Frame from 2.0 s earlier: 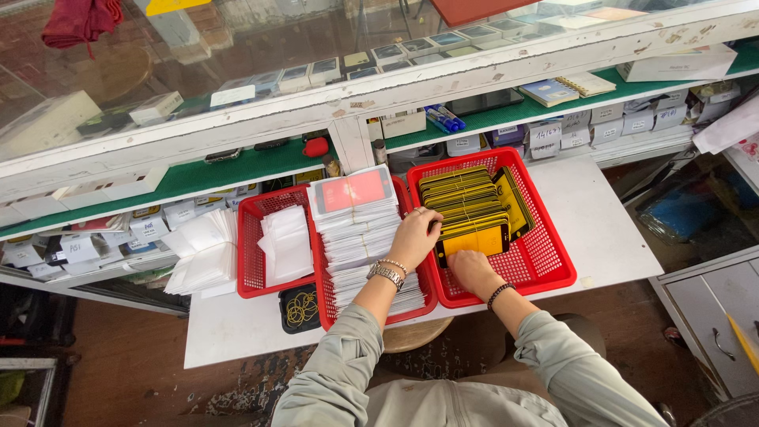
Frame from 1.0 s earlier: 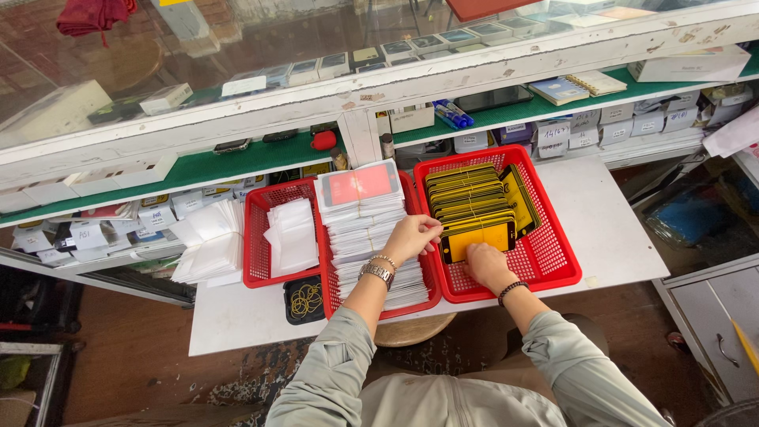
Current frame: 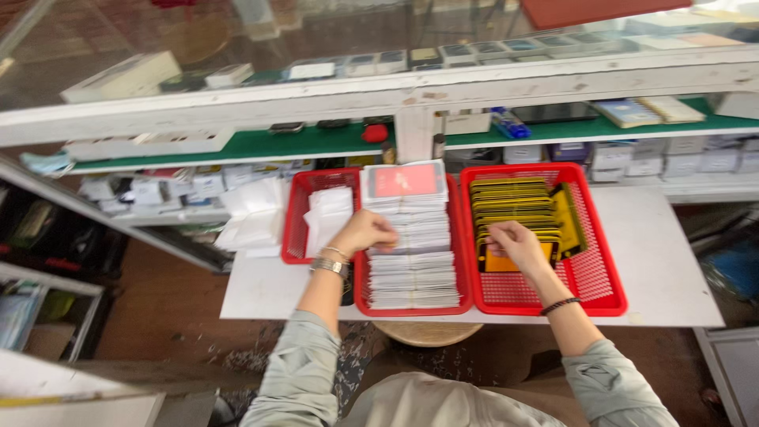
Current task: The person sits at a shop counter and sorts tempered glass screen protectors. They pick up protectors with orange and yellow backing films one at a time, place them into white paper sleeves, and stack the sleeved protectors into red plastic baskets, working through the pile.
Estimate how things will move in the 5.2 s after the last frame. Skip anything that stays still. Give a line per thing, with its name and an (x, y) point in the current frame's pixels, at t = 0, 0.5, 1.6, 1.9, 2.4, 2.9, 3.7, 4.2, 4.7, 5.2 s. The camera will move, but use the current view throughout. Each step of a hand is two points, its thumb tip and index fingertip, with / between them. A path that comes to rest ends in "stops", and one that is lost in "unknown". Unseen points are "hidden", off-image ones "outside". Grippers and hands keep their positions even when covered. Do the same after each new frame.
bundle of yellow screen protectors: (519, 255) (519, 255) (513, 250) (519, 235) stops
bundle of sleeved screen protectors: (404, 180) (404, 180) (404, 180) (404, 180) (404, 180) (404, 180) (404, 178) (412, 244) (409, 258) hidden
left hand: (399, 236)/(398, 238) (353, 255)/(340, 261) (493, 250)/(493, 211) (482, 264)/(494, 215) (481, 246)/(501, 218) (433, 213)/(428, 219) (373, 176)/(375, 180) (410, 259)/(411, 255) (411, 270)/(408, 257) (386, 184)/(370, 182)
right hand: (491, 228)/(486, 226) (515, 218)/(507, 224) (509, 237)/(498, 238) (506, 238)/(503, 235) (505, 238)/(517, 243) (466, 218)/(466, 207) (446, 185)/(448, 178) (430, 249)/(431, 243) (429, 267)/(426, 252) (444, 190)/(447, 188)

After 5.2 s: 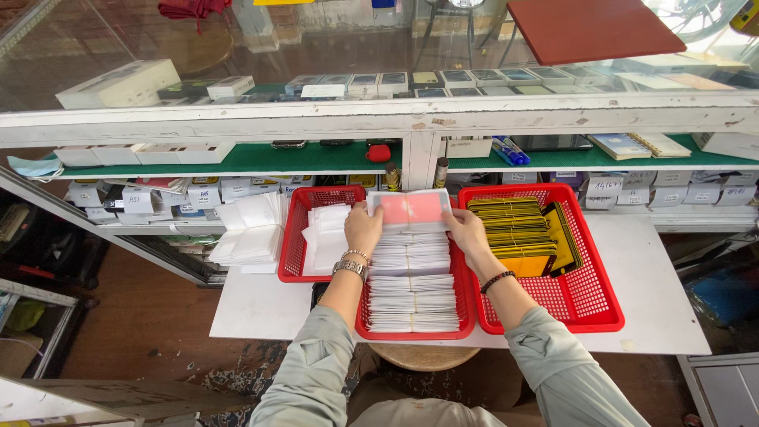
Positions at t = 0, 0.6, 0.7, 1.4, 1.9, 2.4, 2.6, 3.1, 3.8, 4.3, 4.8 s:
bundle of sleeved screen protectors: (410, 209) (425, 246) (422, 242) (440, 245) (410, 238) (425, 228) (425, 222) (424, 245) (424, 275) stops
orange screen protector: hidden hidden hidden hidden hidden hidden hidden hidden (401, 241) (404, 219) (439, 231)
white paper sleeve: hidden hidden hidden hidden hidden hidden hidden hidden (399, 243) (400, 222) (425, 261)
left hand: (384, 201)/(367, 199) (422, 255)/(428, 246) (422, 262)/(424, 245) (424, 273)/(430, 224) (398, 246)/(404, 240) (398, 230)/(397, 221) (397, 226)/(397, 218) (384, 233)/(375, 221) (398, 234)/(386, 244) (385, 211)/(391, 205) (435, 246)/(423, 246)
right hand: (441, 210)/(443, 208) (439, 228)/(445, 212) (424, 247)/(429, 240) (454, 202)/(449, 213) (487, 269)/(485, 262) (492, 295)/(496, 296) (471, 238)/(459, 242) (436, 243)/(436, 233) (432, 240)/(443, 227) (416, 260)/(411, 252) (450, 223)/(453, 215)

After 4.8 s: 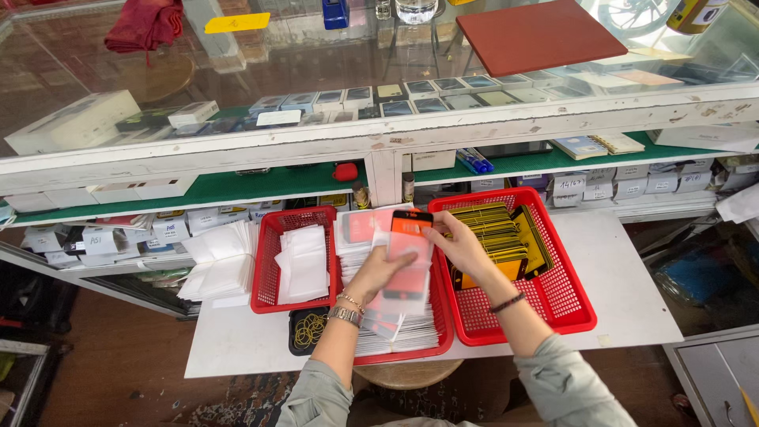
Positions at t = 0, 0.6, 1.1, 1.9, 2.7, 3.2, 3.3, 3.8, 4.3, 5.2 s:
orange screen protector: (409, 247) (478, 236) (481, 236) (481, 236) (481, 236) (481, 236) (481, 236) hidden hidden hidden
white paper sleeve: (404, 273) (359, 283) (373, 269) (308, 258) (307, 262) (307, 262) (307, 262) hidden hidden hidden
orange screen protector: hidden hidden (402, 252) (419, 248) (408, 250) (458, 210) (480, 211) (484, 230) stops
white paper sleeve: hidden hidden (402, 252) (420, 248) (406, 254) (399, 266) (377, 259) (308, 260) (306, 266) (306, 266)
orange screen protector: hidden hidden hidden hidden hidden hidden hidden (390, 294) (400, 287) (408, 269)
white paper sleeve: hidden hidden hidden hidden hidden hidden hidden (390, 294) (400, 287) (408, 269)
left hand: (414, 256)/(402, 257) (370, 258)/(364, 258) (371, 244)/(374, 242) (303, 241)/(273, 221) (415, 243)/(418, 242) (409, 250)/(406, 253) (386, 242)/(381, 245) (310, 262)/(277, 230) (403, 268)/(385, 257) (404, 248)/(392, 236)
right hand: (426, 232)/(428, 224) (502, 223)/(518, 216) (397, 267)/(398, 257) (431, 259)/(425, 247) (434, 227)/(435, 213) (485, 201)/(490, 189) (508, 207)/(521, 195) (447, 244)/(456, 225) (408, 271)/(416, 245) (422, 230)/(422, 228)

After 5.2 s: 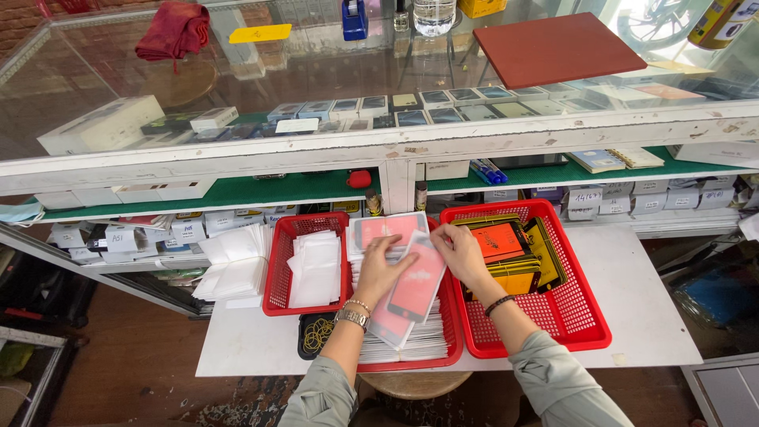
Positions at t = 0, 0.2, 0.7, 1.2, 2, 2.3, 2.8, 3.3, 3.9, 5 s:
orange screen protector: (417, 278) (416, 253) (409, 240) (497, 235) (499, 241) (499, 241) (499, 241) (499, 241) (499, 241) hidden
white paper sleeve: (417, 278) (416, 253) (410, 249) (407, 267) (309, 274) (315, 272) (312, 273) (312, 273) (312, 273) hidden
orange screen protector: hidden hidden hidden hidden (401, 299) (403, 298) (404, 292) (418, 266) (428, 273) (501, 237)
white paper sleeve: hidden hidden hidden hidden (401, 299) (403, 298) (404, 292) (418, 266) (426, 281) (312, 263)
left hand: (415, 256)/(402, 244) (412, 234)/(417, 234) (413, 233)/(417, 234) (413, 245)/(413, 249) (301, 264)/(294, 256) (314, 269)/(278, 250) (397, 274)/(385, 272) (409, 246)/(411, 242) (434, 266)/(435, 269) (317, 262)/(270, 237)
right hand: (433, 239)/(433, 237) (429, 224)/(433, 208) (431, 233)/(435, 230) (529, 212)/(529, 211) (402, 296)/(435, 260) (416, 291)/(443, 254) (407, 283)/(439, 251) (429, 251)/(428, 251) (449, 235)/(445, 232) (409, 287)/(435, 280)

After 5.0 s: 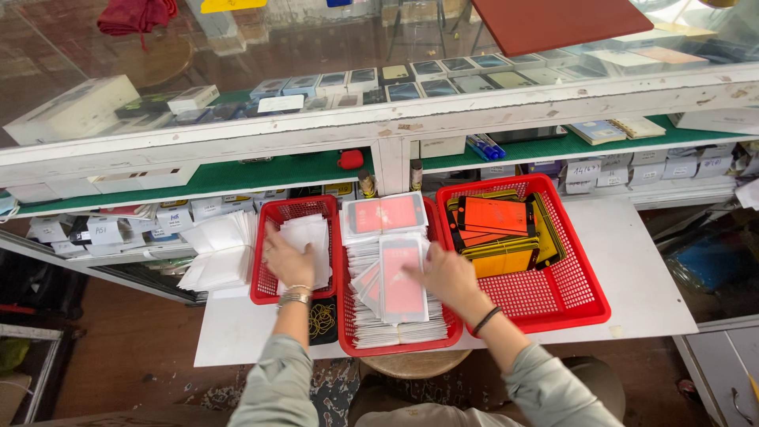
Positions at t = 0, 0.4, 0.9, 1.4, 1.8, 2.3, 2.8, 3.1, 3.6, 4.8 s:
orange screen protector: (402, 278) (420, 266) (407, 232) (432, 249) (493, 211) (489, 206) stops
white paper sleeve: (402, 278) (420, 266) (407, 232) (425, 266) (342, 254) (305, 250) (309, 243) (326, 236) (327, 239) (302, 254)
orange screen protector: hidden hidden hidden hidden (411, 278) (411, 278) (418, 273) (412, 273) (420, 275) (410, 244)
white paper sleeve: hidden hidden hidden hidden (411, 278) (411, 278) (418, 273) (412, 273) (419, 275) (410, 245)
left hand: (311, 245)/(261, 222) (375, 231)/(359, 222) (400, 209)/(406, 206) (439, 249)/(438, 250) (342, 229)/(333, 233) (313, 253)/(272, 228) (299, 229)/(298, 224) (327, 218)/(322, 210) (322, 218)/(321, 220) (398, 219)/(405, 215)
right hand: (406, 267)/(432, 259) (423, 263)/(430, 259) (425, 258)/(419, 255) (459, 209)/(456, 212) (533, 199)/(536, 194) (430, 253)/(440, 237) (416, 275)/(431, 254) (412, 261)/(426, 232) (410, 259)/(429, 248) (420, 248)/(415, 241)

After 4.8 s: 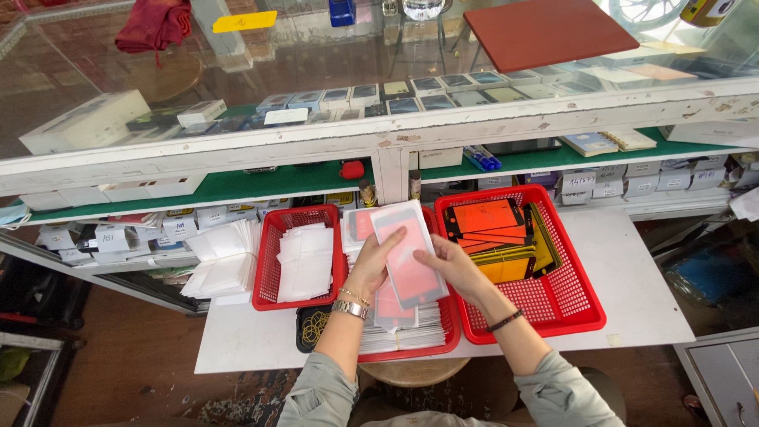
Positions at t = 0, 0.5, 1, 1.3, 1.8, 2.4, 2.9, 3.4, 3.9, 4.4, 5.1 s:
orange screen protector: (409, 254) (413, 259) (483, 224) (479, 225) (482, 220) (482, 220) (471, 221) (483, 201) (471, 216) (487, 228) (493, 217)
white paper sleeve: (409, 254) (412, 265) (388, 266) (340, 266) (299, 263) stops
left hand: (398, 228)/(405, 225) (422, 253)/(423, 246) (391, 245)/(389, 248) (338, 248)/(334, 245) (288, 266)/(268, 241) (413, 254)/(423, 237) (475, 288)/(478, 260) (468, 269)/(472, 248) (434, 221)/(444, 225) (395, 244)/(385, 244) (393, 255)/(384, 253)
right hand: (420, 257)/(414, 251) (440, 239)/(437, 229) (522, 204)/(518, 208) (492, 228)/(531, 209) (447, 229)/(451, 207) (502, 249)/(530, 225) (477, 220)/(507, 203) (527, 193)/(523, 194) (518, 200)/(510, 199) (507, 222)/(529, 200) (413, 273)/(420, 271)

